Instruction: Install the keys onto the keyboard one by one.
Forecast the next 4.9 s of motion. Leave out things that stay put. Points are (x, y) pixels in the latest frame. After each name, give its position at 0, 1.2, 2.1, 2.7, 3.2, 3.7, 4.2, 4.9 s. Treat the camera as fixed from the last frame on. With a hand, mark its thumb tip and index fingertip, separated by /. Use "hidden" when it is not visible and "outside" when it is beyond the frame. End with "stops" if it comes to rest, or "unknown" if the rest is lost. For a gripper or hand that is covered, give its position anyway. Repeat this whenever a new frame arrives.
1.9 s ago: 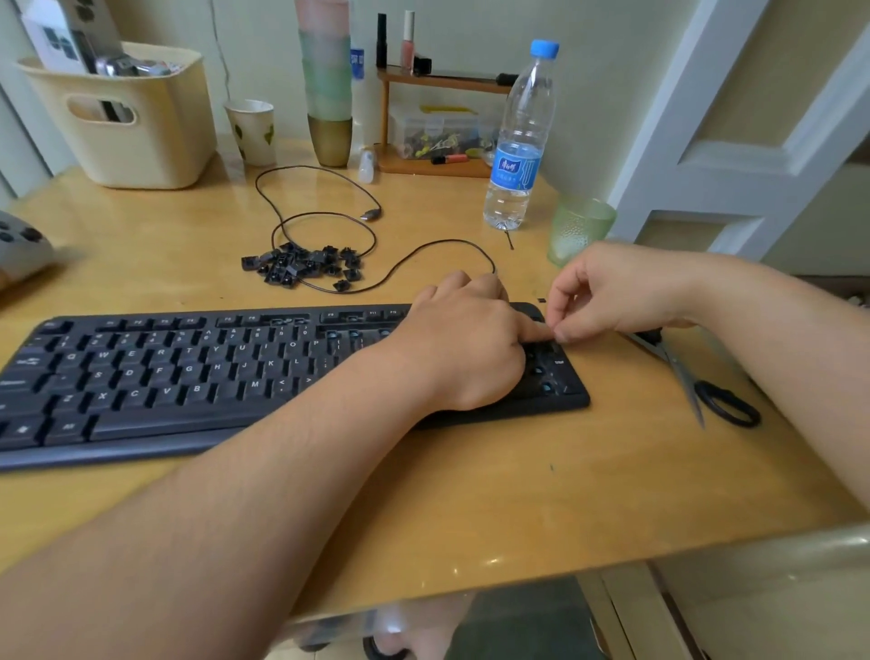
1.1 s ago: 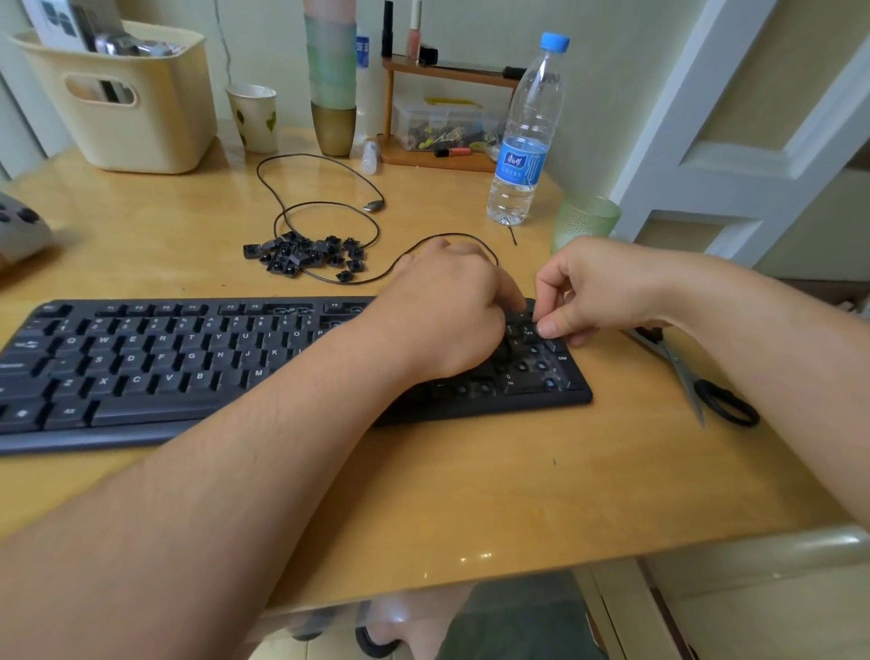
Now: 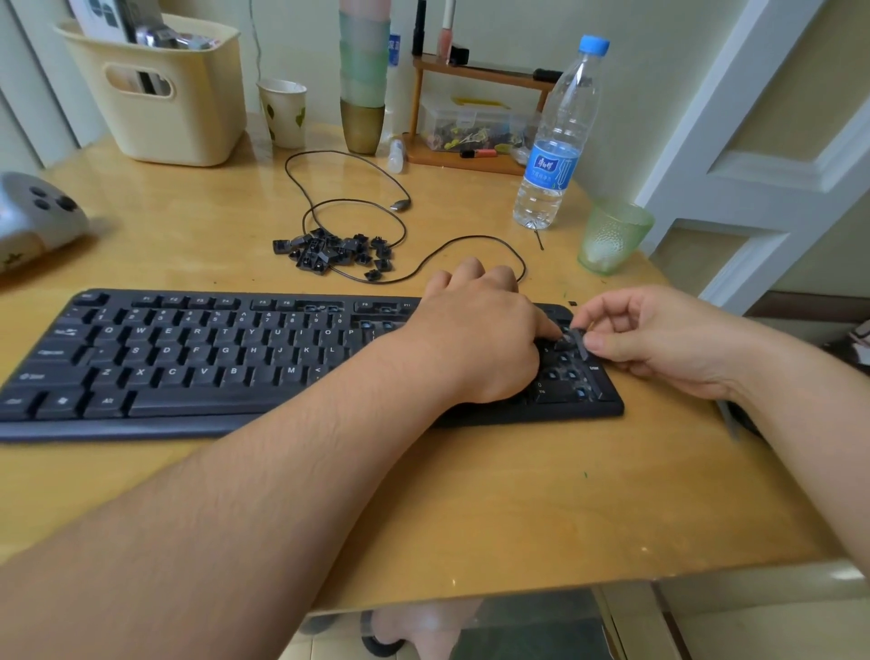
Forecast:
left hand: (525, 325)/(572, 311) (559, 329)/(588, 314) (528, 321)/(574, 317) (519, 319)/(567, 317) (520, 321)/(563, 318) (523, 325)/(568, 322) (524, 325)/(569, 322) (541, 341)/(594, 337)

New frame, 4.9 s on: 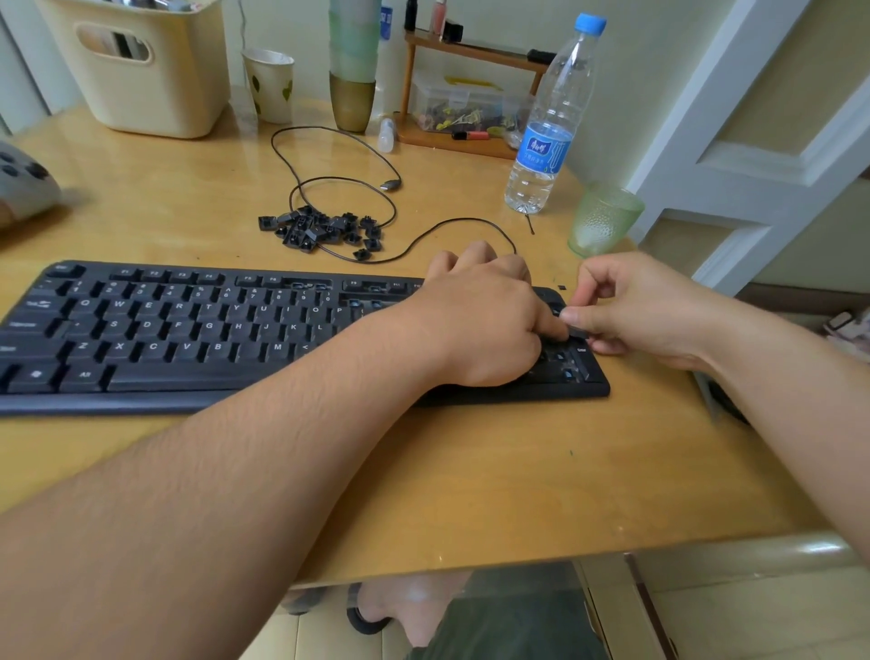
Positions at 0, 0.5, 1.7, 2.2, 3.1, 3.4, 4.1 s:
left hand: (530, 321)/(583, 319) (526, 315)/(572, 318) (502, 297)/(554, 304) (507, 306)/(559, 311) (546, 333)/(567, 320) (391, 248)/(413, 259) (271, 214)/(304, 220)
right hand: (557, 319)/(578, 315) (570, 339)/(561, 326) (564, 330)/(563, 320) (562, 335)/(581, 328) (571, 332)/(578, 328) (407, 235)/(419, 242) (308, 228)/(303, 225)

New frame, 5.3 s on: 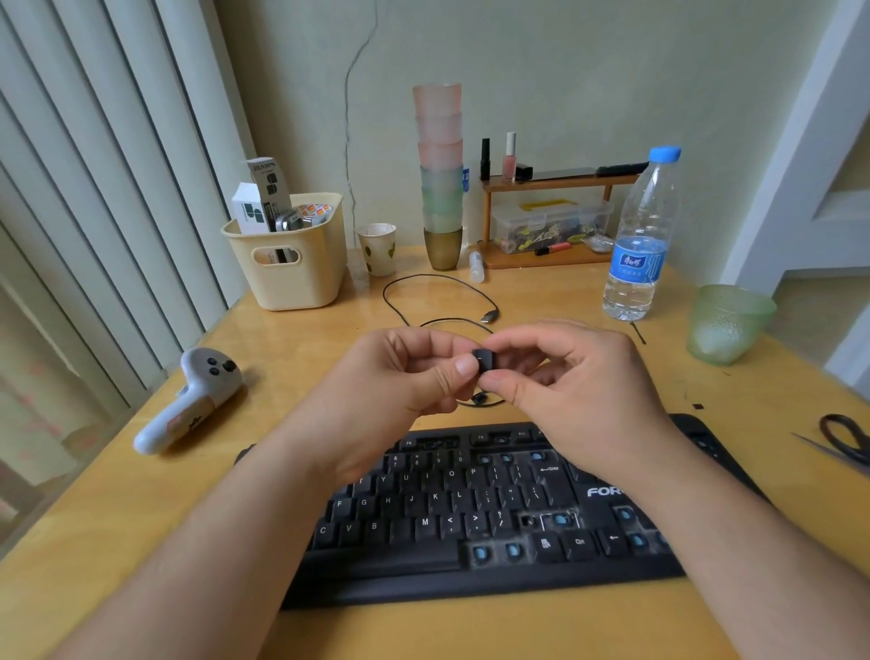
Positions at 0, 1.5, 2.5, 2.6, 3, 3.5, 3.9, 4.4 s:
small black keycap: (483, 359) (719, 453) (712, 444) (709, 444) (709, 444) hidden hidden hidden
left hand: (472, 372)/(479, 367) (700, 549)/(685, 498) (706, 555)/(689, 495) (706, 556)/(688, 497) (576, 444)/(571, 429) (437, 376)/(443, 375) (508, 384)/(497, 370) (503, 381)/(495, 371)
right hand: (480, 379)/(476, 346) (708, 446)/(696, 434) (710, 435)/(710, 423) (703, 435)/(706, 420) (574, 395)/(592, 392) (469, 397)/(475, 402) (508, 378)/(505, 370) (508, 374)/(501, 365)

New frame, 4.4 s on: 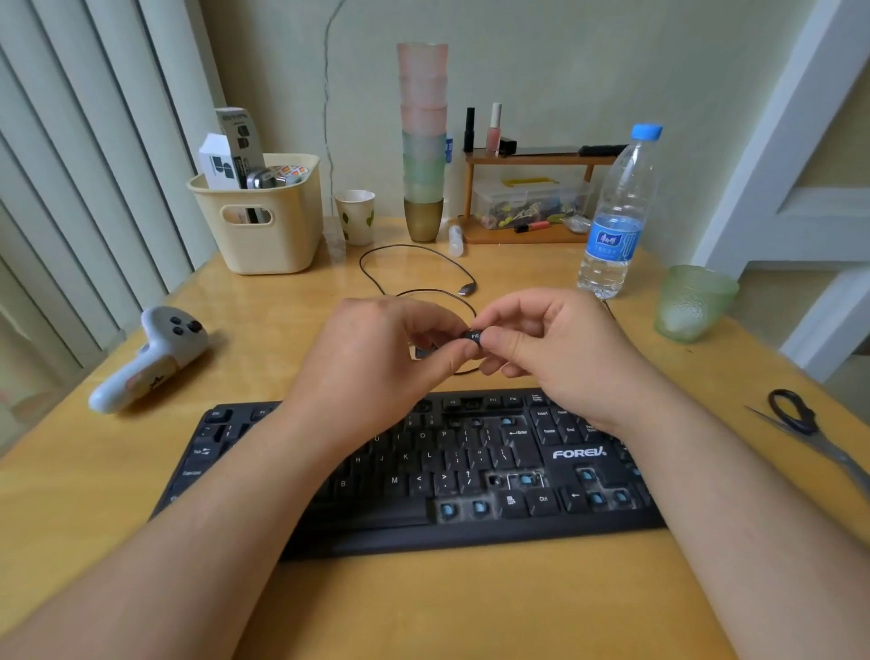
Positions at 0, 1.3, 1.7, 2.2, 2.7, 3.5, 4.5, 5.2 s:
small black keycap: (474, 337) (480, 399) stops
wide black Shift keycap: hidden hidden hidden hidden (368, 345) (365, 345) (451, 357) (454, 352)
left hand: (478, 344)/(470, 335) (383, 345)/(391, 331) (392, 346)/(399, 334) (396, 347)/(401, 337) (339, 343)/(364, 344) (328, 347)/(364, 347) (431, 361)/(433, 341) (423, 343)/(432, 304)
right hand: (482, 339)/(476, 329) (473, 401)/(475, 408) (467, 405)/(471, 405) (466, 405)/(480, 398) (462, 399)/(475, 388) (370, 371)/(371, 365) (459, 382)/(444, 350) (453, 371)/(451, 341)

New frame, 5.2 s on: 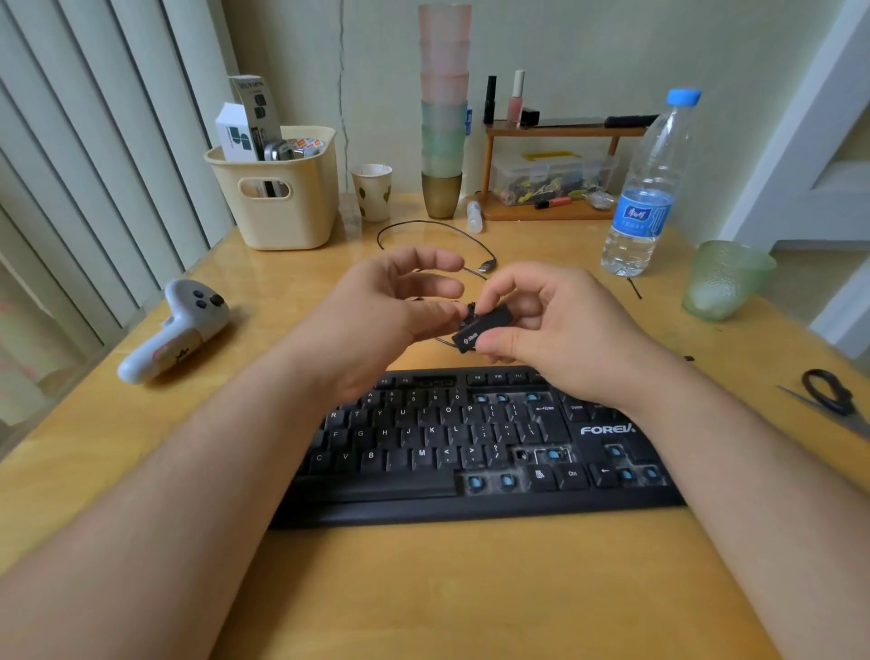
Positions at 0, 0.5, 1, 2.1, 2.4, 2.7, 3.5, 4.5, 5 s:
wide black Shift keycap: (481, 327) (490, 316) (541, 368) (539, 452) (541, 454) (537, 452) (530, 468) (537, 459) (534, 459)
left hand: (448, 317)/(458, 278) (467, 321)/(469, 319) (510, 359)/(528, 352) (503, 436)/(518, 416) (531, 444)/(528, 419) (524, 435)/(518, 433) (528, 445)/(514, 433) (538, 444)/(523, 426) (534, 434)/(514, 423)
right hand: (480, 345)/(479, 314) (490, 326)/(497, 300) (557, 367)/(548, 366) (562, 432)/(565, 434) (558, 426)/(549, 429) (557, 446)/(533, 427) (554, 459)/(542, 451) (547, 443)/(576, 429) (545, 446)/(577, 432)

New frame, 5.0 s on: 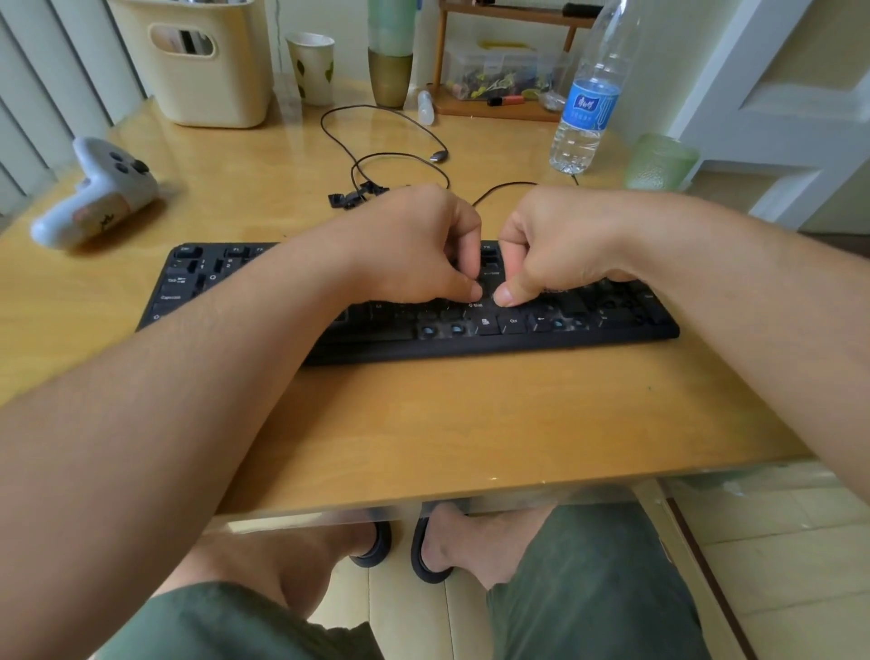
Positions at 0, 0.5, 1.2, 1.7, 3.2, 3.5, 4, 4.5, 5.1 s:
small black keycap: hidden hidden hidden (452, 184) (397, 228) (389, 246) (377, 248) (382, 257) (387, 249)
left hand: (481, 290)/(464, 280) (485, 285)/(451, 275) (406, 192)/(371, 199) (450, 198)/(443, 176) (333, 221)/(344, 214) (328, 227)/(328, 226) (351, 232)/(335, 236) (376, 251)/(361, 243) (387, 244)/(361, 237)
right hand: (490, 303)/(519, 288) (494, 304)/(529, 280) (462, 222)/(465, 224) (461, 185)/(451, 177) (395, 232)/(402, 232) (385, 247)/(390, 244) (372, 253)/(376, 245) (384, 264)/(379, 251) (391, 219)/(383, 201)

